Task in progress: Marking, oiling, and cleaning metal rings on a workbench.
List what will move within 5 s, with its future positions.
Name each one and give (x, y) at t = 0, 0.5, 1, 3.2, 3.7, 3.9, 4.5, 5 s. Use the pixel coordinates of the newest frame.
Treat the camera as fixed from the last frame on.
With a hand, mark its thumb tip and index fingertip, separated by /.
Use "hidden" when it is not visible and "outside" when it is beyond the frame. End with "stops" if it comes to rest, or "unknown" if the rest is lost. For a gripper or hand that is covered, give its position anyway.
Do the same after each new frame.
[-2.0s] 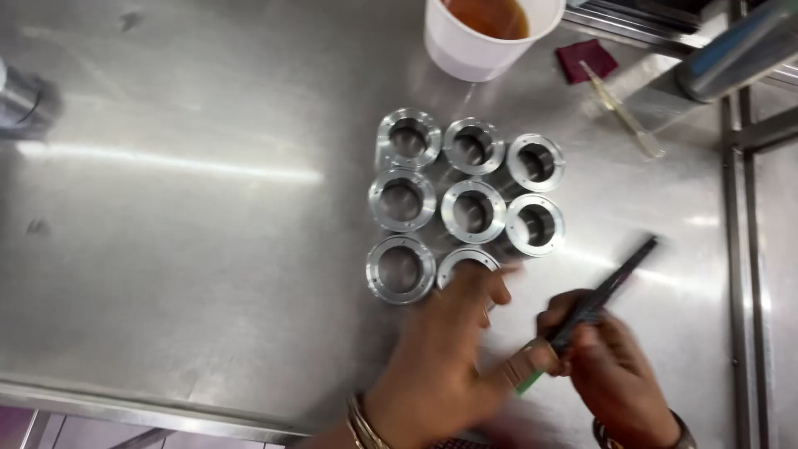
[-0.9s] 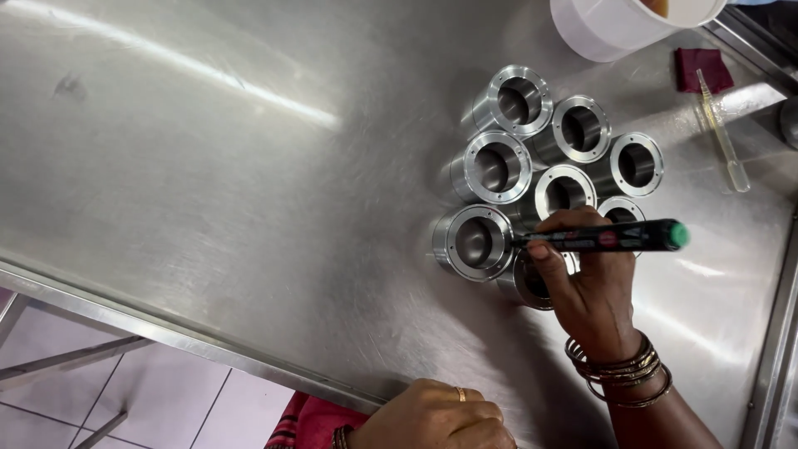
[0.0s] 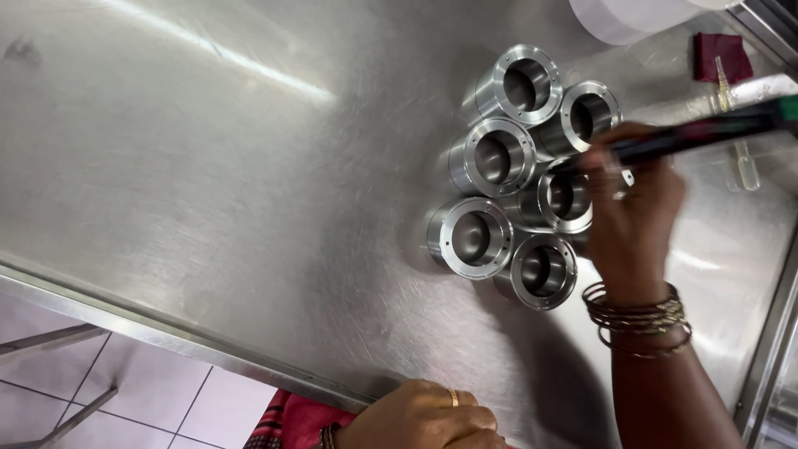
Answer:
black marker pen: (680, 138) (645, 72) (688, 157) (758, 227) (774, 204) (793, 198) outside outside
green marker cap: hidden hidden hidden hidden hidden hidden (497, 372) (579, 358)
right hand: (584, 147)/(595, 144) (580, 86)/(593, 91) (611, 155)/(616, 160) (692, 212)/(692, 218) (702, 193)/(703, 199) (745, 187)/(740, 198) outside/(794, 238) (688, 400)/(672, 362)

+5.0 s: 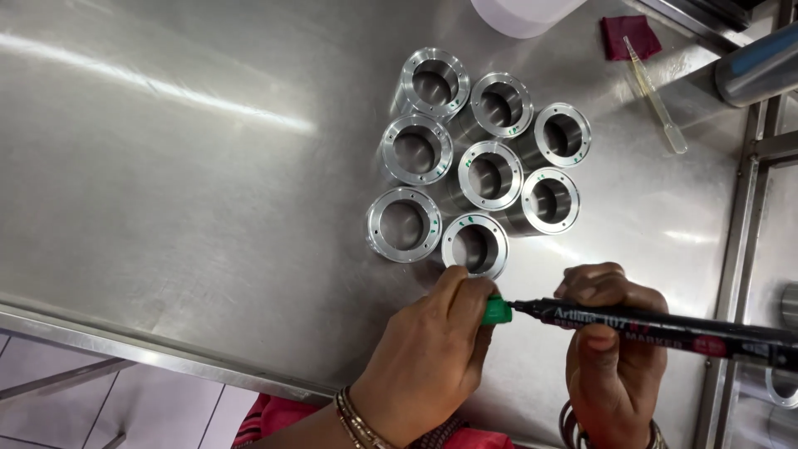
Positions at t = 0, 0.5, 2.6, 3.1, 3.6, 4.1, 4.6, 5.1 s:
black marker pen: (655, 329) (626, 286) (667, 187) (667, 187) (667, 187) (667, 187) (667, 187) hidden
green marker cap: (495, 311) (536, 333) (666, 235) hidden hidden hidden hidden hidden
clear plastic dropper: (653, 97) (653, 97) outside (530, 82) (512, 86) (509, 86) (507, 86) (545, 88)
left hand: (489, 327)/(489, 293) (545, 362)/(530, 300) unknown
right hand: (589, 330)/(579, 301) (611, 297)/(574, 290) outside (606, 89)/(607, 74) (570, 91)/(573, 76) (571, 90)/(575, 76) (568, 90)/(573, 74) (612, 96)/(615, 85)

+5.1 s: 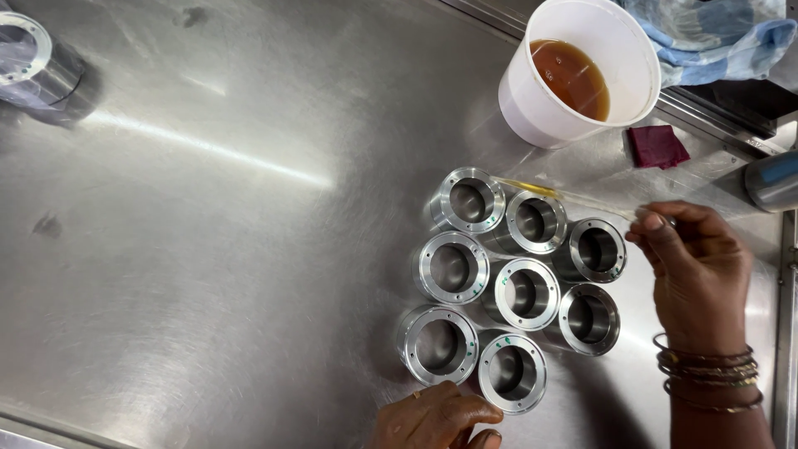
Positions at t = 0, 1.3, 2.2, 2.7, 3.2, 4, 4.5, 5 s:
clear plastic dropper: (580, 200) (564, 238) (559, 237) (562, 239) (562, 258) (541, 264) (545, 295) (546, 314)
left hand: (501, 424)/(486, 409) (504, 430)/(492, 410) (500, 427)/(493, 409) (501, 429)/(493, 409) (497, 426)/(489, 407) (491, 432)/(486, 414) (496, 446)/(491, 421) outside/(498, 440)
right hand: (652, 221)/(653, 210) (635, 256)/(636, 244) (631, 256)/(634, 242) (639, 258)/(640, 248) (638, 277)/(641, 269) (615, 279)/(617, 271) (630, 315)/(630, 300) (626, 333)/(627, 317)

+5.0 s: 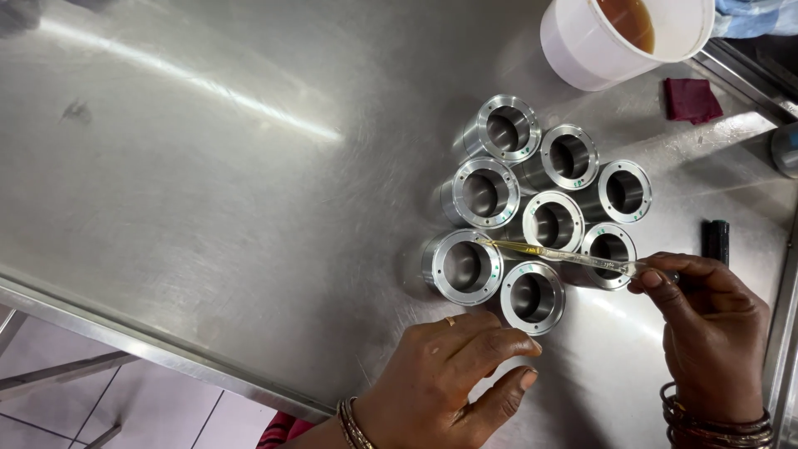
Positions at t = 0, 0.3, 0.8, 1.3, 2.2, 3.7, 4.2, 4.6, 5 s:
clear plastic dropper: (569, 256) (570, 254) (565, 265) (546, 276) (592, 300) (634, 292) (639, 272) (614, 229) (659, 260)
left hand: (534, 380)/(528, 352) (539, 400)/(538, 366) (543, 414)/(536, 380) (539, 424)/(543, 389) (535, 419)/(537, 386) (528, 401)/(532, 370) stops
right hand: (651, 276)/(653, 261) (655, 276)/(657, 261) (651, 284)/(651, 275) (630, 293)/(631, 277) (681, 324)/(683, 323) (725, 327)/(724, 335) (722, 298)/(721, 302) (697, 251)/(702, 252) (743, 296)/(741, 302)

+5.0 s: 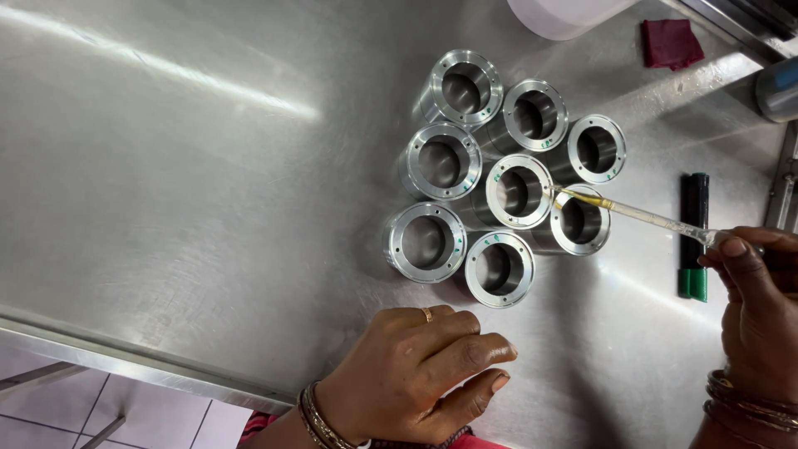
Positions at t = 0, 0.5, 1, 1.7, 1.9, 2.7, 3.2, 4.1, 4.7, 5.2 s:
clear plastic dropper: (642, 215) (645, 211) (644, 172) (634, 113) (641, 117) (679, 160) (681, 161) (707, 194) (670, 211) (682, 227)
right hand: (729, 246)/(728, 251) (733, 243)/(731, 248) (727, 192)/(727, 199) (714, 128)/(729, 129) (715, 135)/(721, 141) (757, 193)/(762, 198) (756, 193)/(765, 198) (786, 234)/(784, 242) (755, 244)/(755, 246) (767, 264)/(765, 263)

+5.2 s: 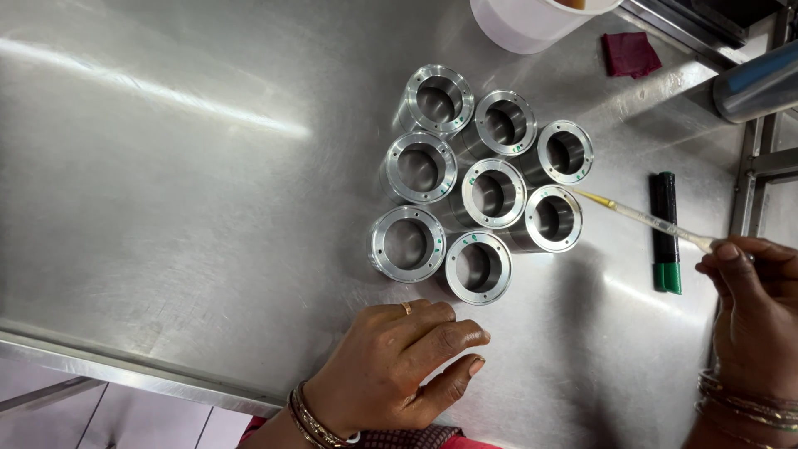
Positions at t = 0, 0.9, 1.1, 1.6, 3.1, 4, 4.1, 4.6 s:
clear plastic dropper: (648, 220) (623, 237) (609, 238) (656, 255) (600, 95) (359, 22) outside outside
machined metal ring: (439, 100) (439, 100) (439, 100) (439, 100) (439, 100) (255, 35) (183, 5) outside
machined metal ring: (505, 123) (505, 123) (505, 123) (505, 123) (505, 123) (331, 67) (266, 41) outside
machined metal ring: (565, 152) (565, 152) (565, 152) (565, 152) (565, 152) (400, 100) (341, 76) outside
machined metal ring: (420, 167) (420, 167) (420, 167) (420, 167) (420, 167) (273, 119) (207, 98) outside
machined metal ring: (494, 193) (494, 193) (494, 193) (494, 193) (494, 193) (346, 147) (287, 123) outside
machined metal ring: (554, 218) (554, 218) (554, 218) (554, 218) (554, 218) (420, 174) (366, 149) outside
machined metal ring: (408, 243) (408, 243) (408, 243) (408, 243) (408, 243) (284, 202) (223, 181) outside
machined metal ring: (479, 267) (479, 267) (479, 267) (479, 267) (471, 254) (370, 219) (321, 201) (90, 80)
left hand: (478, 365)/(477, 338) (479, 362)/(479, 334) (479, 362)/(479, 333) (477, 360)/(476, 333) (505, 332)/(521, 276) (402, 263)/(426, 214) (356, 242)/(375, 190) (133, 96)/(125, 25)
right hand: (725, 249)/(724, 249) (708, 267)/(707, 268) (694, 262)/(693, 259) (734, 287)/(729, 296) (662, 130)/(654, 121) (430, 11)/(420, 11) outside outside

